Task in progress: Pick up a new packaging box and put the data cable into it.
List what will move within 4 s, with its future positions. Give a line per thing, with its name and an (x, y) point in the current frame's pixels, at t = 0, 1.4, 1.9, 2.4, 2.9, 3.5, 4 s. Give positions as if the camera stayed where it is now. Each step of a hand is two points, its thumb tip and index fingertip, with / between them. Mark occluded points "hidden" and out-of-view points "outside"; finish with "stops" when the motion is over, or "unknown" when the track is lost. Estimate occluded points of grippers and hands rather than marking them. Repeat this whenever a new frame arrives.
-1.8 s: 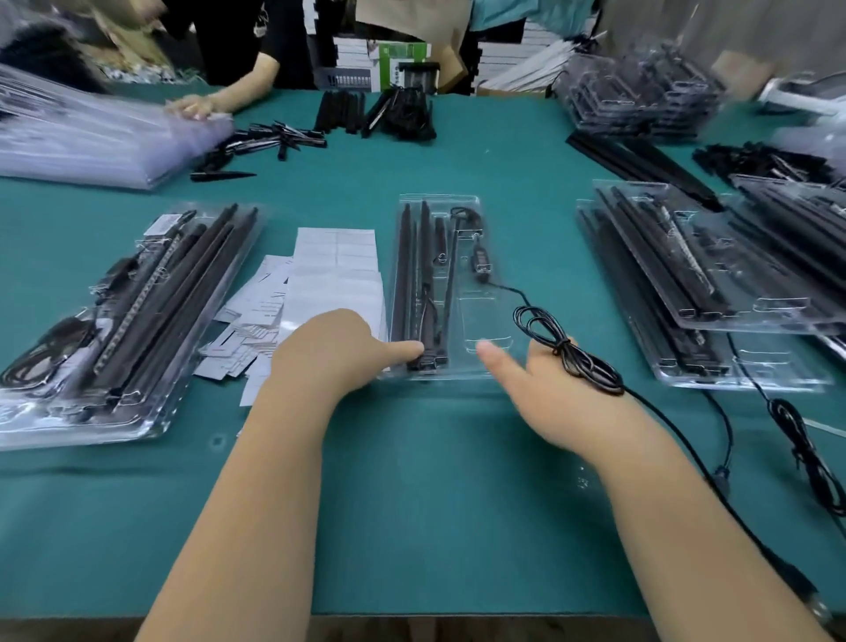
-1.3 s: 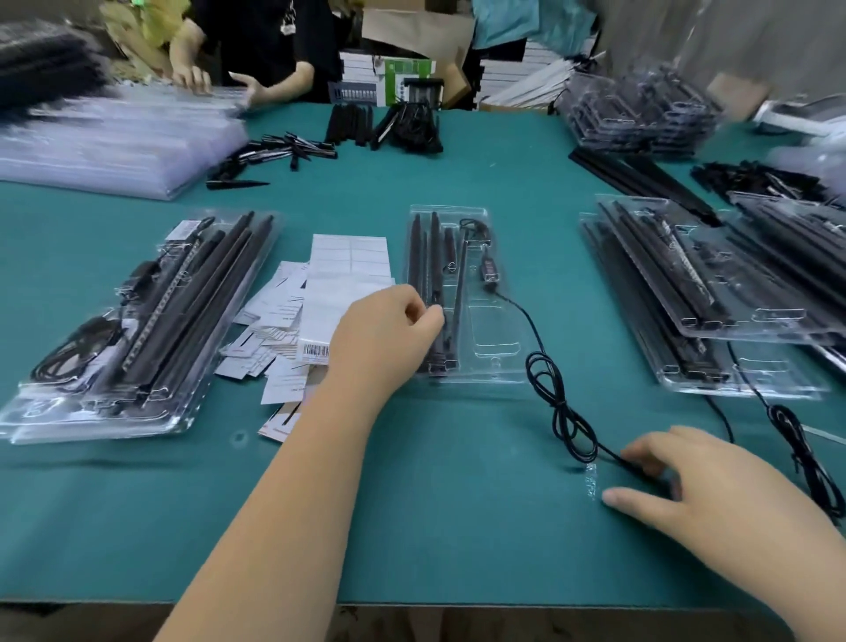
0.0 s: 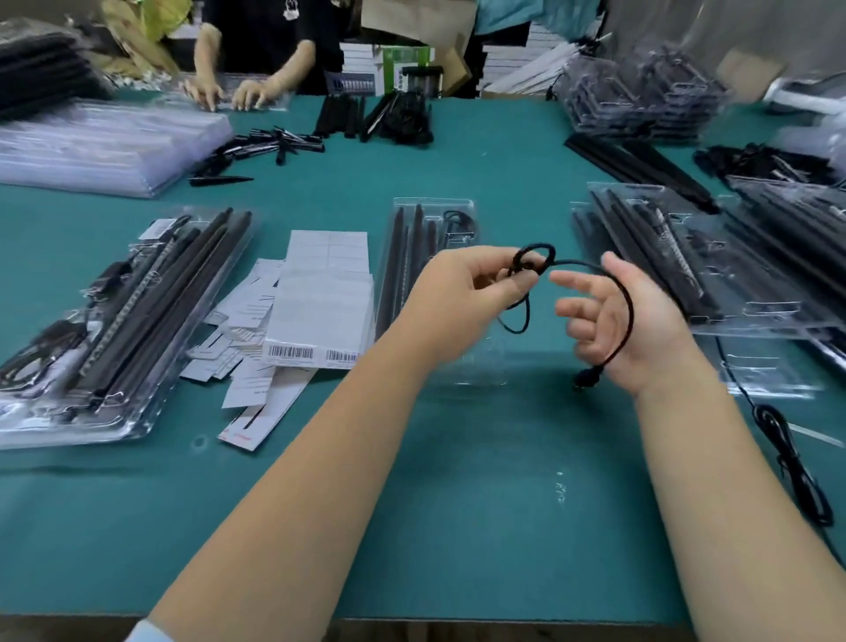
black USB cable: (531, 271) (498, 293) (505, 315) (480, 300) (464, 299) (486, 322) (502, 304)
left hand: (528, 275)/(549, 263) (492, 299)/(487, 327) (501, 319)/(509, 335) (488, 275)/(506, 285) (470, 273)/(489, 276) (503, 293)/(511, 321) (488, 329)/(496, 337)
right hand: (599, 252)/(550, 279) (524, 295)/(518, 292) (527, 289)/(519, 274) (524, 281)/(513, 270) (519, 386)/(528, 394) (492, 344)/(498, 338) (538, 304)/(514, 290)

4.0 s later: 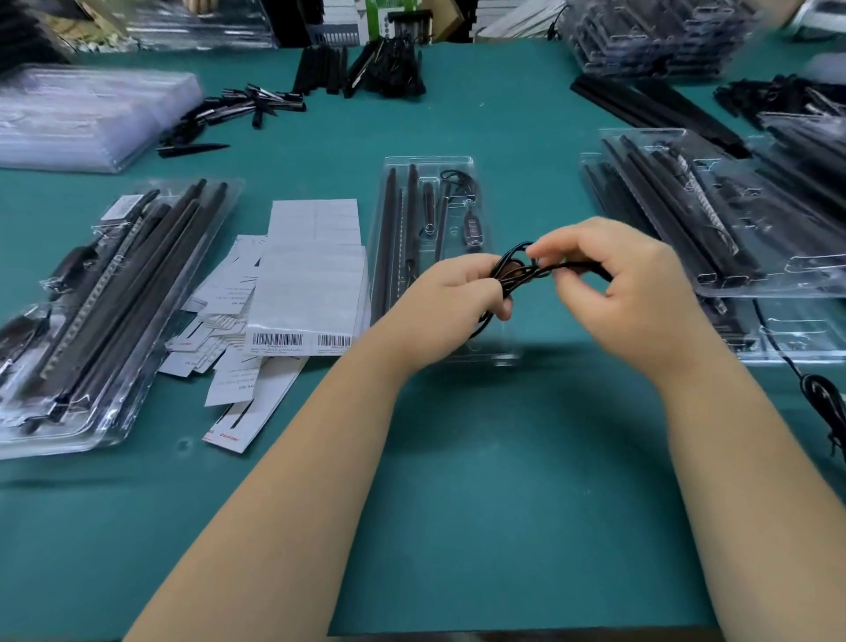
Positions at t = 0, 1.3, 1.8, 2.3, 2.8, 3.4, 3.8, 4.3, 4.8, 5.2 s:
black USB cable: (513, 274) (504, 284) (481, 298) (591, 238) (498, 267) (477, 281) (471, 286) stops
left hand: (497, 303)/(507, 312) (511, 284)/(517, 326) (491, 264)/(494, 234) (532, 336)/(492, 255) (469, 221)/(462, 193) (495, 319)/(471, 263) (502, 332)/(473, 274) (497, 323)/(490, 271) (509, 359)/(502, 277) (502, 344)/(500, 275)
right hand: (554, 272)/(527, 256) (531, 264)/(501, 240) (503, 296)/(478, 266) (565, 251)/(564, 260) (487, 278)/(497, 309) (503, 276)/(510, 295) (497, 290)/(514, 284) (518, 311)/(518, 301) (501, 312)/(517, 297) (518, 316)/(499, 315)

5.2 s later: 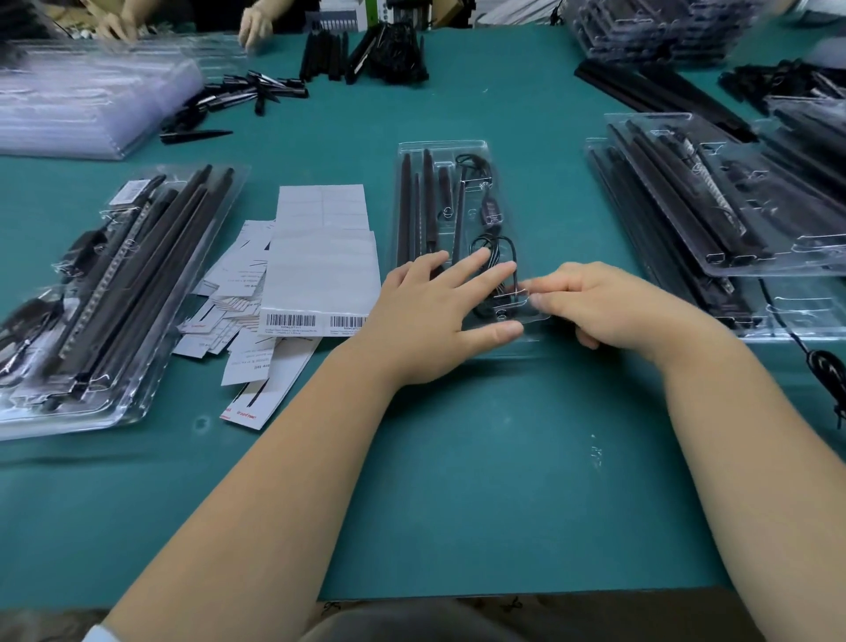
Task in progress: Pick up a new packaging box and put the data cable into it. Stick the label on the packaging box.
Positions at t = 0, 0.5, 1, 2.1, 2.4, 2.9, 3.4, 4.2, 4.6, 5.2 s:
small white paper card: hidden hidden hidden (544, 256) (609, 256) (601, 260) (603, 260) (574, 267) (552, 296) (577, 291)
left hand: (513, 323)/(510, 256) (527, 333)/(520, 265) (249, 211)/(266, 225) (567, 306)/(514, 274) (558, 324)/(513, 258) (538, 288)/(524, 250) (555, 312)/(507, 252) (529, 276)/(504, 263) (514, 295)/(508, 277) (545, 275)/(500, 229)
right hand: (527, 297)/(510, 295) (548, 271)/(530, 261) (534, 276)/(521, 273) (538, 249)/(534, 273) (611, 254)/(592, 232) (600, 205)/(576, 225) (601, 208)/(579, 237) (559, 212)/(528, 251) (540, 240)/(529, 275) (562, 276)/(564, 272)

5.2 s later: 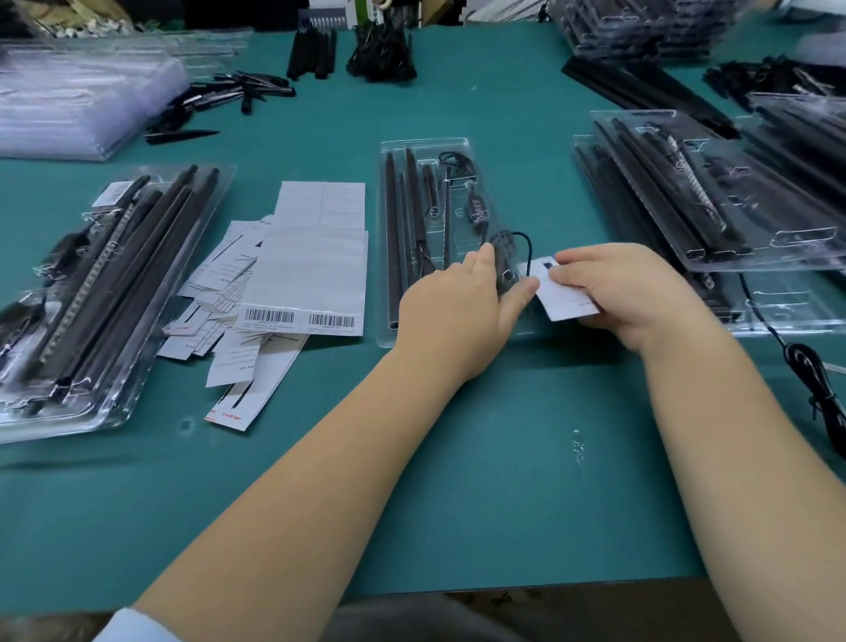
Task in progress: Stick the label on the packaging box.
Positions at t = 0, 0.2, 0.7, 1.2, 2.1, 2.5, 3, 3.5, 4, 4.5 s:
clear blister package with black rods: (443, 240) (443, 239) (441, 240) (441, 240) (447, 237) (447, 239) (448, 227) (453, 218) stops
small white paper card: (560, 289) (559, 267) (533, 270) (485, 251) (494, 277) (492, 276) (489, 258) (496, 241) stops
left hand: (528, 274)/(484, 228) (527, 274)/(484, 233) (517, 272)/(478, 242) (509, 289)/(483, 250) (527, 342)/(489, 289) (506, 346)/(494, 262) (513, 317)/(498, 259) (520, 299)/(494, 266) (472, 278)/(497, 222) (471, 275)/(485, 220)
right hand: (546, 273)/(548, 270) (555, 251)/(563, 243) (539, 258)/(548, 252) (490, 250)/(487, 254) (525, 305)/(507, 267) (501, 312)/(524, 335) (491, 288)/(510, 319) (497, 282)/(535, 287) (498, 268)/(506, 294) (488, 278)/(498, 296)

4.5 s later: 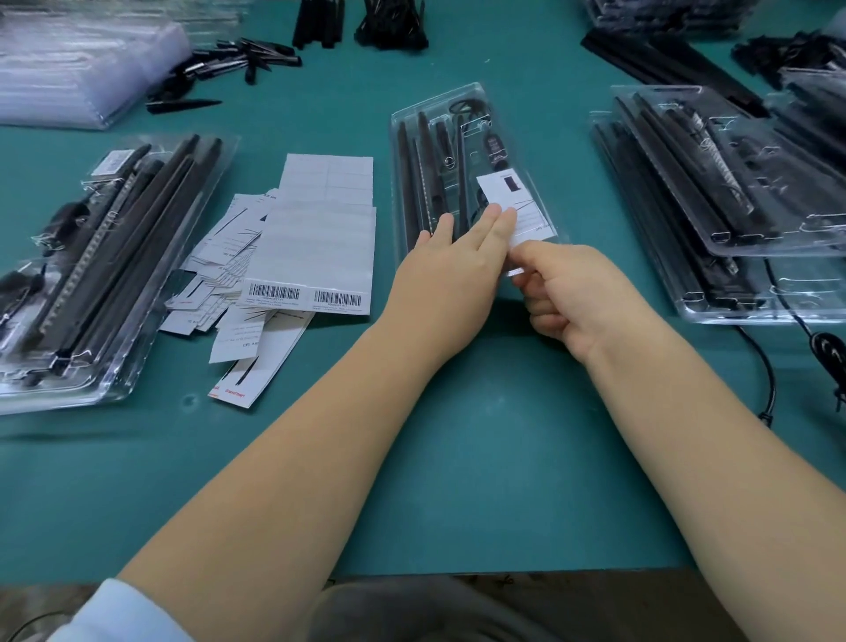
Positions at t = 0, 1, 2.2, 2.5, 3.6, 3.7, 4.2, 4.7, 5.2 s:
clear blister package with black rods: (465, 192) (435, 140) (510, 145) (514, 172) (510, 167) (502, 184) (492, 201) (496, 195) (505, 252)
small white paper card: (517, 212) (463, 215) (463, 215) (463, 215) (463, 215) (463, 215) (451, 258) (445, 260) (454, 292)
left hand: (483, 255)/(500, 197) (425, 148)/(445, 178) (464, 199)/(478, 228) (460, 217)/(451, 246) (461, 233)/(458, 248) (456, 233)/(445, 247) (429, 266)/(439, 262) (437, 227)/(448, 242) (432, 258)/(432, 280)
right hand: (501, 258)/(512, 276) (533, 219)/(547, 251) (536, 226)/(523, 227) (529, 229)/(527, 230) (523, 234)/(518, 236) (520, 239)/(514, 242) (520, 255)/(524, 255) (510, 250)/(518, 253) (518, 242)/(573, 220)

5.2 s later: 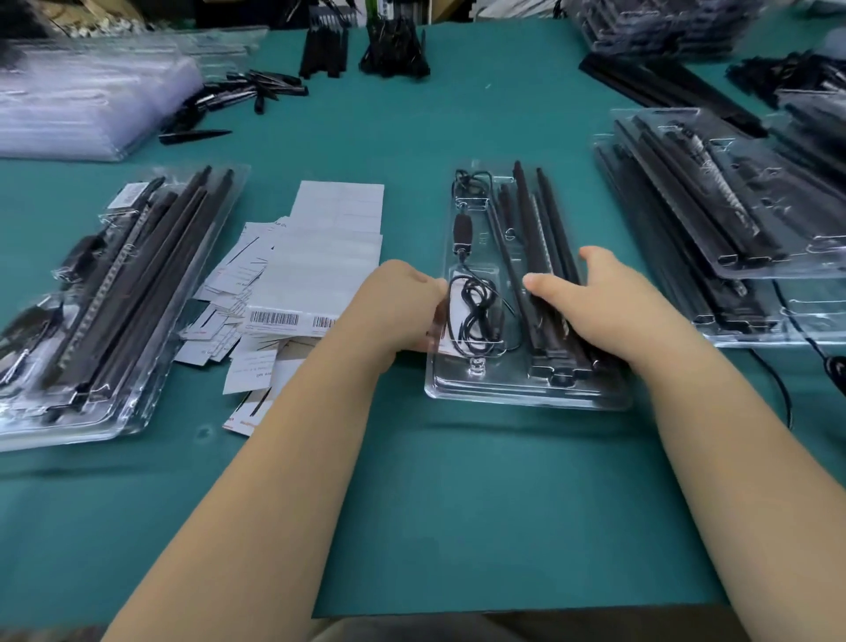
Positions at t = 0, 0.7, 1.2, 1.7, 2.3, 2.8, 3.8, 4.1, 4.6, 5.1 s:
clear blister package with black rods: (518, 285) (512, 314) stops
small white paper card: (465, 318) (466, 368) (466, 368) (466, 368) (466, 368) (466, 368) (466, 368) hidden hidden hidden
white label backing sheet: (324, 258) (324, 258) (341, 265) (376, 195) (460, 221) (485, 222) (319, 247) stops
barcode sticker: (274, 319) (274, 319) (340, 295) (406, 271) (462, 281) (449, 293) (503, 222) (492, 195) (446, 189) (450, 200)
left hand: (443, 284)/(443, 306) (496, 346)/(434, 341) (334, 296)/(277, 242) (360, 196)/(380, 191) (454, 242)/(458, 230) (451, 263)/(443, 257) (419, 225)/(396, 193) (515, 296)/(456, 240) (552, 327)/(478, 249) (549, 327)/(475, 252)
right hand: (526, 267)/(580, 243) (520, 294)/(573, 290) (537, 267)/(569, 256) (431, 264)/(421, 232) (452, 285)/(452, 247) (454, 274)/(446, 258) (529, 203)/(528, 199) (503, 165)/(511, 182) (449, 168)/(468, 176) (452, 185)/(470, 194)

